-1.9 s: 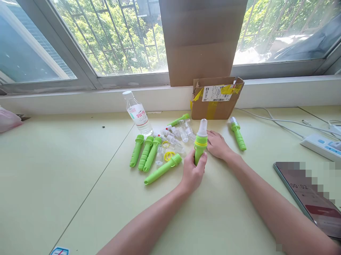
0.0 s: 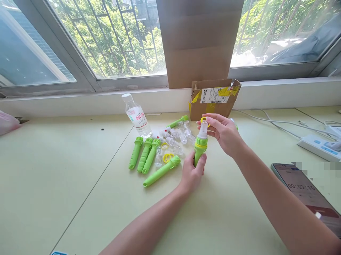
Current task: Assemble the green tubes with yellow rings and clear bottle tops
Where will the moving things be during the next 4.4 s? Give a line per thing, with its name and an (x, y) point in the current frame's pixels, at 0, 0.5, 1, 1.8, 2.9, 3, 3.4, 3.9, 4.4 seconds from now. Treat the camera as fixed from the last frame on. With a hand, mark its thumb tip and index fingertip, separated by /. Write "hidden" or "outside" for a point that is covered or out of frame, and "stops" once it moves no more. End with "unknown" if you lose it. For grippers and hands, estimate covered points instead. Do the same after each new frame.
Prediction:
yellow ring: (205, 121) (200, 123) (201, 134) (203, 122) hidden hidden hidden hidden hidden
clear plastic bottle top: (191, 138) (191, 138) (191, 138) (191, 138) (191, 138) (191, 138) (191, 138) (202, 128) (223, 108)
right hand: (207, 118)/(202, 117) (204, 124)/(199, 119) (202, 127)/(196, 121) (204, 126)/(204, 109) (202, 143)/(198, 142) (201, 146)/(198, 144) (202, 142)/(201, 144) (204, 130)/(204, 131) (242, 100)/(235, 98)

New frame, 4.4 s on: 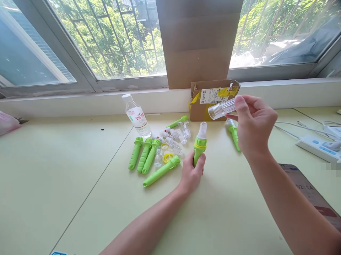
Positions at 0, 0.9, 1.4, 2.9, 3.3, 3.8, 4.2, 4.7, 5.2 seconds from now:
green tube with yellow collar and translucent tip: (199, 151) (200, 152) (201, 152) (203, 155) (203, 155) (202, 155) (207, 161) (209, 164) (210, 178)
clear plastic bottle top: (222, 109) (203, 132) (206, 133) (209, 138) (209, 137) (206, 136) (213, 142) (213, 145) (218, 149)
left hand: (205, 155)/(203, 163) (206, 155)/(204, 163) (207, 156)/(204, 164) (210, 158)/(204, 167) (211, 157)/(203, 168) (209, 157)/(203, 167) (222, 169)/(207, 181) (226, 174)/(209, 181) (226, 183)/(216, 188)
right hand: (241, 101)/(234, 99) (205, 123)/(200, 122) (203, 127)/(207, 125) (204, 125)/(195, 123) (202, 130)/(197, 129) (204, 132)/(197, 127) (207, 129)/(199, 129) (203, 125)/(213, 136) (206, 132)/(221, 141)

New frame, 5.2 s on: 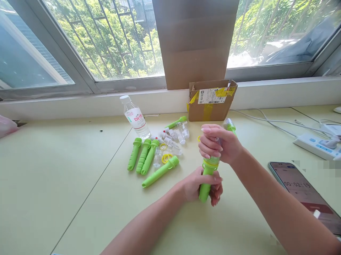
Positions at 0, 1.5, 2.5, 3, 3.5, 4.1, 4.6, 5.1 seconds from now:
green tube with yellow collar and translucent tip: (207, 177) (201, 173) (199, 171) (202, 169) (198, 159) (203, 164) (198, 167) (204, 170)
clear plastic bottle top: (214, 149) (210, 150) (206, 148) (206, 151) (206, 150) (207, 154) (207, 153) (209, 159)
left hand: (223, 182)/(213, 187) (219, 185)/(202, 183) (214, 178)/(202, 182) (217, 181)/(201, 179) (206, 165)/(197, 170) (210, 174)/(201, 177) (214, 177)/(205, 180) (216, 177)/(204, 181)
right hand: (203, 131)/(218, 141) (201, 138)/(216, 145) (199, 127)/(210, 140) (197, 134)/(214, 143) (198, 129)/(211, 144) (199, 134)/(216, 144) (193, 137)/(211, 149) (196, 142)/(217, 150)

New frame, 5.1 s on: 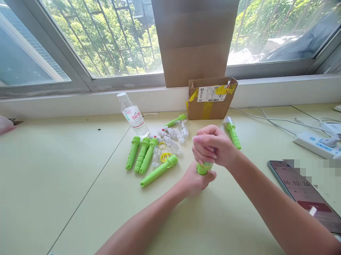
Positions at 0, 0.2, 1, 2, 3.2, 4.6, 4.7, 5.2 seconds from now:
green tube with yellow collar and translucent tip: (203, 169) (198, 163) (204, 180) (200, 165) (198, 167) (217, 144) (217, 140) (218, 136)
clear plastic bottle top: (208, 159) (206, 154) (208, 163) (206, 156) (203, 146) (208, 129) (208, 128) (211, 125)
left hand: (215, 177)/(203, 180) (204, 166)/(196, 168) (223, 204)/(203, 203) (207, 168)/(199, 169) (208, 167)/(204, 170) (210, 165)/(208, 160) (210, 165)/(209, 160) (211, 167)/(211, 163)
right hand: (195, 141)/(216, 149) (194, 133)/(211, 147) (199, 145)/(221, 152) (195, 135)/(215, 152) (188, 134)/(199, 150) (211, 137)/(215, 128) (212, 136)/(217, 127) (211, 130)/(213, 121)

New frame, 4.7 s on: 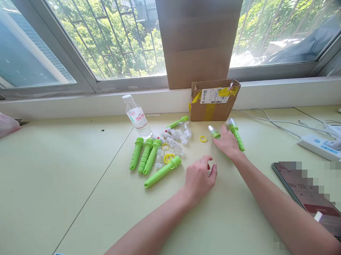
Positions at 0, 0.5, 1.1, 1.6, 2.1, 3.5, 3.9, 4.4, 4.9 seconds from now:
yellow ring: (204, 139) (204, 139) (202, 140) (205, 140) (207, 139) (206, 138) (204, 143) (201, 146) (204, 147)
green tube: (163, 172) (163, 172) (163, 172) (163, 172) (162, 172) (186, 163) (183, 161) (186, 158) (189, 158)
left hand: (214, 167)/(212, 162) (215, 168)/(214, 164) (214, 170)/(214, 172) (213, 169)/(210, 172) (190, 162)/(191, 154) (201, 161)/(198, 154) (193, 159)/(193, 151) (198, 156)/(196, 147) (199, 157)/(198, 147)
right hand: (215, 137)/(220, 128) (214, 131)/(216, 123) (202, 143)/(197, 139) (208, 142)/(202, 138) (208, 140)/(203, 137) (205, 138)/(203, 138) (204, 145)/(202, 145) (203, 150)/(202, 148) (201, 153)/(204, 150)

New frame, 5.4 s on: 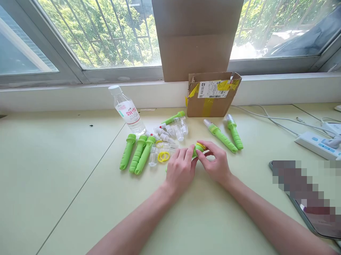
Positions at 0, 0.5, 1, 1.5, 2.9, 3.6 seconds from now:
right hand: (198, 152)/(196, 143) (196, 153)/(193, 143) (194, 154)/(199, 146) (194, 155)/(203, 152) (204, 153)/(197, 144) (204, 150)/(196, 149)

